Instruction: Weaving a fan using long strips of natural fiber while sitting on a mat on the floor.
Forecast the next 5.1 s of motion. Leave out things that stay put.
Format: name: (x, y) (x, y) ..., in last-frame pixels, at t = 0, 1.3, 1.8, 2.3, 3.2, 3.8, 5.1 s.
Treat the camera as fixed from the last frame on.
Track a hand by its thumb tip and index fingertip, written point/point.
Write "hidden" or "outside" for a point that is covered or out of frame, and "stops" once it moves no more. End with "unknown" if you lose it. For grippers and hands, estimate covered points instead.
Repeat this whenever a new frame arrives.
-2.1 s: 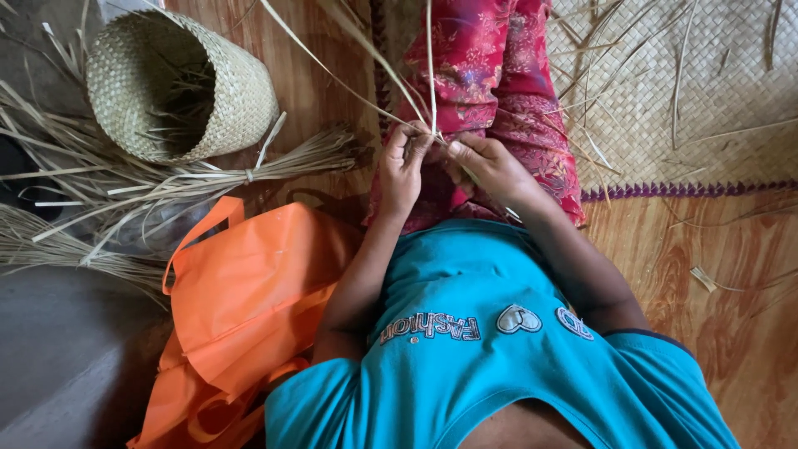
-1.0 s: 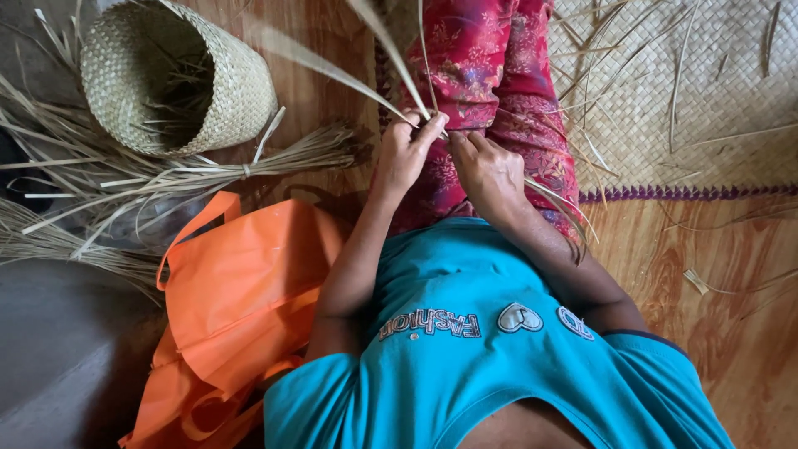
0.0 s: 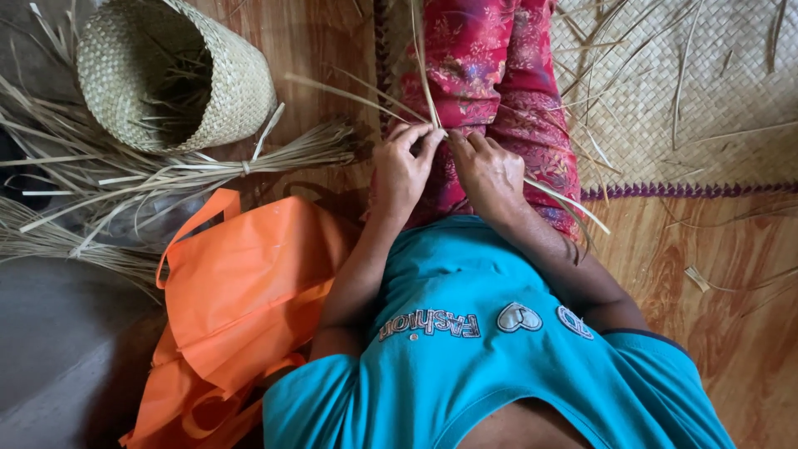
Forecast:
bunch of interwoven fiber strips: (441, 132) (449, 146) (453, 141) (450, 132) (439, 134) (437, 130) (436, 122)
single long fiber strip: hidden (605, 160) (589, 158) (539, 140) (531, 107) (526, 111) (499, 106)
left hand: (441, 131)/(436, 129) (448, 143)/(442, 147) (455, 137)/(447, 141) (452, 134)/(446, 137) (434, 141)/(427, 140) (435, 138)/(434, 138) (435, 133)/(430, 123)
right hand: (453, 145)/(453, 136) (576, 249)/(558, 233) (536, 126)/(545, 121) (466, 148)/(460, 151) (448, 130)/(446, 121) (449, 127)/(443, 117) (445, 118)/(438, 108)

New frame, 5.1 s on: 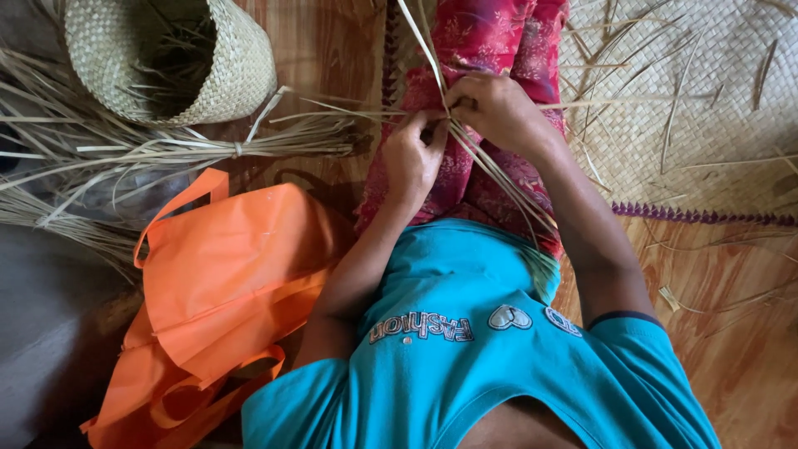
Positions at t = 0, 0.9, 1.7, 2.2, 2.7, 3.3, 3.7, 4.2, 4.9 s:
right hand: (457, 114)/(450, 103) (455, 125)/(457, 128) (461, 131)/(469, 124) (455, 129)/(460, 120) (558, 75)/(482, 88) (463, 113)/(469, 114) (454, 142)/(451, 126) (455, 158)/(450, 140) (459, 133)/(456, 143)

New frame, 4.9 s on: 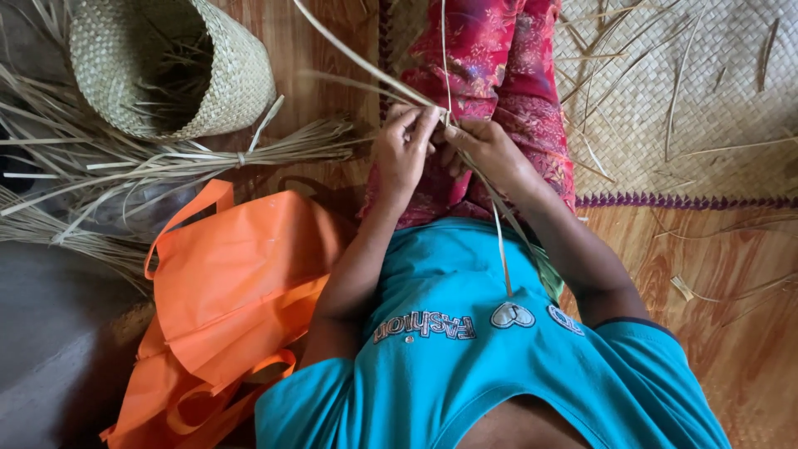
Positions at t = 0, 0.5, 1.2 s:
bunch of interwoven fiber strips: (446, 117) (447, 115) (466, 117)
left hand: (437, 112)/(436, 114) (437, 122)/(442, 109) (447, 136)/(453, 127)
right hand: (449, 131)/(446, 141) (452, 129)/(444, 134) (478, 122)/(473, 138)

